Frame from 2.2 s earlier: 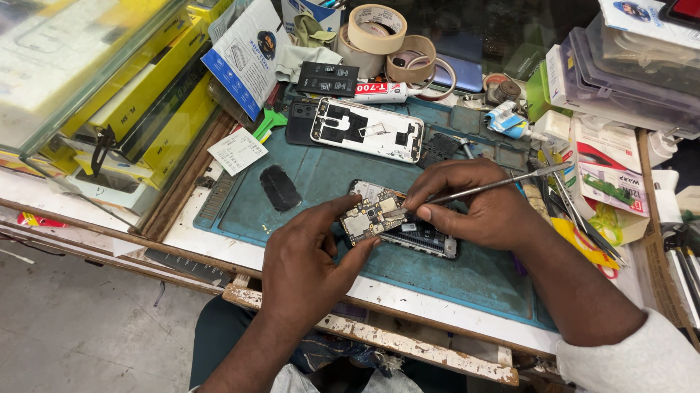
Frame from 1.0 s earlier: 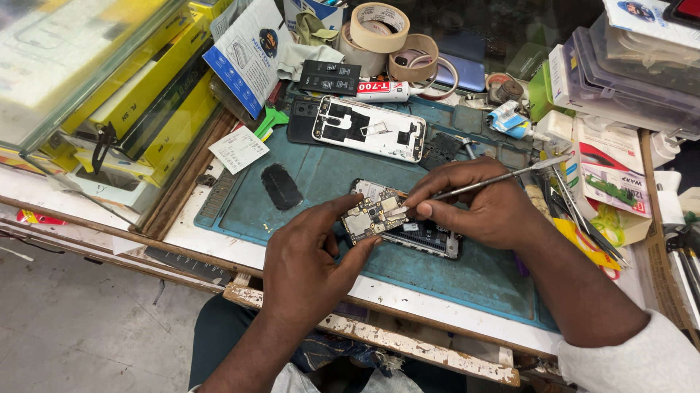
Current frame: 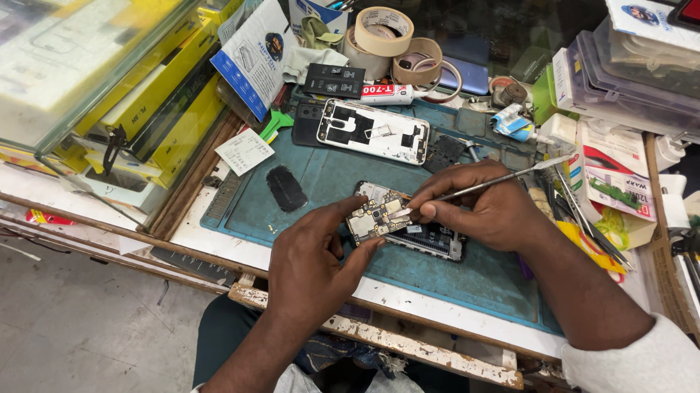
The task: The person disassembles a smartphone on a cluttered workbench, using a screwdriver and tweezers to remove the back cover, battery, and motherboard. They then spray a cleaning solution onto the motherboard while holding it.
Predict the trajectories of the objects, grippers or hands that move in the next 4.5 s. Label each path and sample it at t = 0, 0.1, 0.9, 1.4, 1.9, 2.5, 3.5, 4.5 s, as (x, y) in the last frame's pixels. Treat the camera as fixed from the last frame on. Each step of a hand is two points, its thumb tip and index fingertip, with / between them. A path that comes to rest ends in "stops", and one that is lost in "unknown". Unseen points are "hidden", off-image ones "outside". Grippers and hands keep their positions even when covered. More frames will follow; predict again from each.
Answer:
smartphone motherboard: (378, 218) (378, 218) (378, 220) (378, 217) (377, 217) (380, 202) stops
left hand: (380, 245)/(360, 198) (379, 245)/(361, 198) (380, 247)/(360, 200) (380, 243)/(359, 197) (379, 246)/(365, 199) (381, 214)/(383, 182) stops
right hand: (425, 211)/(417, 205) (425, 212)/(416, 206) (427, 213)/(416, 205) (429, 208)/(416, 202) (425, 214)/(415, 205) (432, 209)/(422, 199) (430, 203)/(420, 196) (442, 186)/(429, 178)

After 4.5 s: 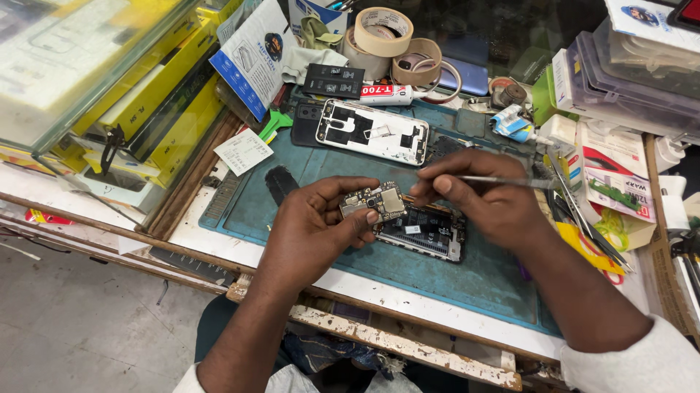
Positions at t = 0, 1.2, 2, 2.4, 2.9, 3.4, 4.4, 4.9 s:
thin metal pry tool: (472, 180) (444, 232) (464, 164) (447, 159) (489, 149) (464, 156) (464, 161) (458, 157)
right hand: (437, 185)/(425, 178) (398, 219)/(399, 206) (430, 147)/(436, 139) (416, 146)/(423, 139) (447, 125)/(442, 111) (429, 171)/(422, 165) (418, 183)/(412, 179) (417, 181)/(411, 178)

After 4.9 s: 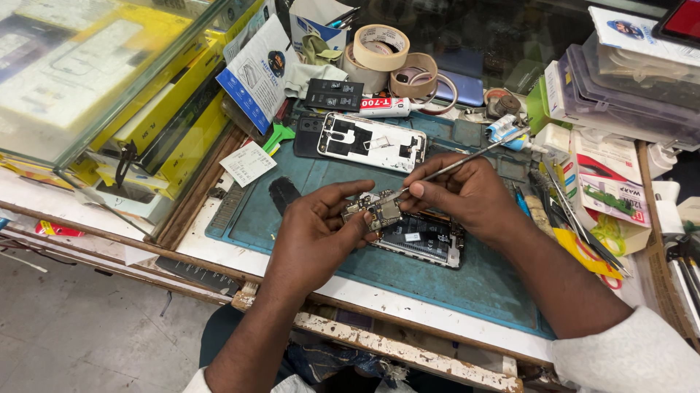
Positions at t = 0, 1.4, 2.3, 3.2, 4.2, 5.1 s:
thin metal pry tool: (455, 166) (427, 219) (484, 187) (455, 152) (434, 145) (460, 164)
right hand: (416, 189)/(410, 187) (390, 220)/(384, 198) (430, 167)/(433, 162) (424, 142)/(427, 135) (410, 135)/(415, 129) (419, 180)/(413, 172)

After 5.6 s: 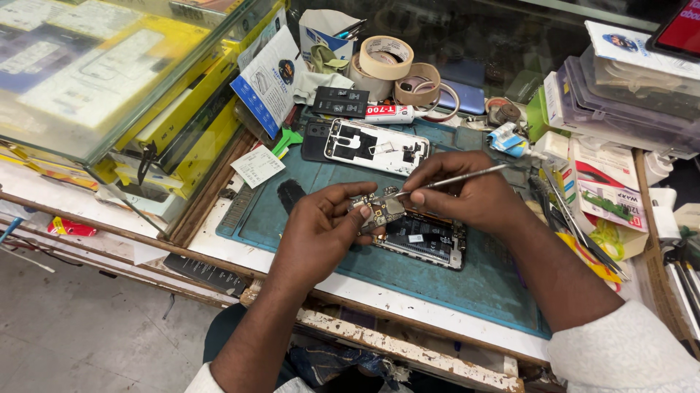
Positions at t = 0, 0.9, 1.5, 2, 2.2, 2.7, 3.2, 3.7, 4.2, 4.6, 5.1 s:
thin metal pry tool: (451, 181) (445, 182) (439, 182) (436, 180) (437, 179) (438, 175) (431, 204) (485, 146) (442, 142) (449, 136) (471, 171)
left hand: (366, 210)/(374, 187) (353, 195)/(371, 188) (357, 196)/(372, 185) (358, 198)/(373, 185) (358, 198)/(372, 187) (364, 207)/(375, 183) stops
right hand: (415, 199)/(410, 190) (405, 200)/(407, 187) (404, 198)/(407, 190) (405, 194)/(407, 190) (405, 195)/(410, 190) (413, 180)/(400, 178) (383, 215)/(382, 203) (429, 139)/(436, 130) (404, 144)/(406, 135) (410, 133)/(415, 126) (426, 160)/(417, 152)

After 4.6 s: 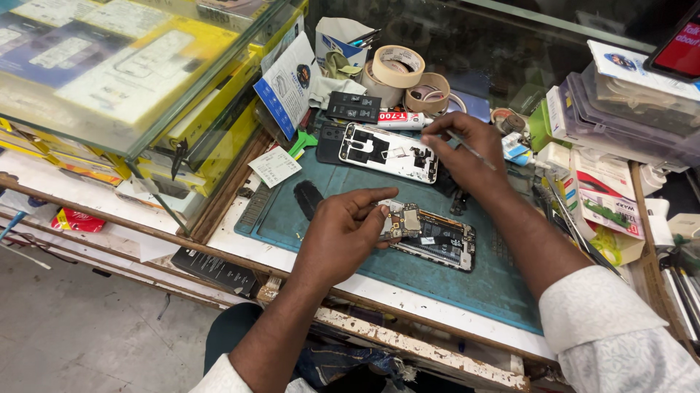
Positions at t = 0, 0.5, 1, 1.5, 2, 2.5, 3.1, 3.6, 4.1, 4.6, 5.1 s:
smartphone motherboard: (396, 221) (396, 217) (398, 212) (395, 213) (396, 211) (397, 211) (395, 209) (388, 208) (391, 204) stops
thin metal pry tool: (463, 143) (489, 176) (500, 200) (522, 261) (500, 262) (494, 263) (494, 263) (494, 263) hidden hidden hidden
clear spray bottle: hidden hidden hidden hidden hidden hidden hidden (699, 159) (522, 235) (478, 307) (471, 301)
left hand: (385, 209)/(398, 191) (386, 205)/(395, 188) (384, 215)/(394, 184) (384, 215)/(394, 185) (384, 216)/(392, 186) (389, 218)/(396, 182) (386, 218)/(393, 181) (379, 211)/(386, 179) (385, 213)/(390, 182) stops
right hand: (426, 140)/(430, 133) (445, 164)/(437, 157) (476, 178)/(467, 165) (507, 238)/(492, 226) (502, 240)/(478, 230) (662, 135)/(688, 106) (646, 141)/outside (602, 162)/(675, 68) (545, 243)/(613, 104) (492, 301)/(544, 170) (427, 282)/(509, 186)

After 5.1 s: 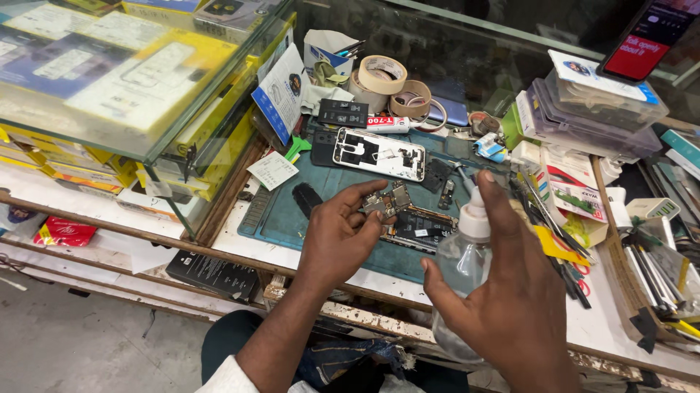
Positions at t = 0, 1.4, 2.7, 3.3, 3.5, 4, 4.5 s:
clear spray bottle: (466, 275) (462, 288) (465, 290) (465, 294) (463, 292) (457, 301) (466, 298)
right hand: (424, 265)/(492, 171) (426, 273)/(470, 195) (427, 276)/(476, 193) (428, 278)/(469, 203) (425, 278)/(467, 201) (418, 282)/(457, 206) (443, 264)/(491, 187)

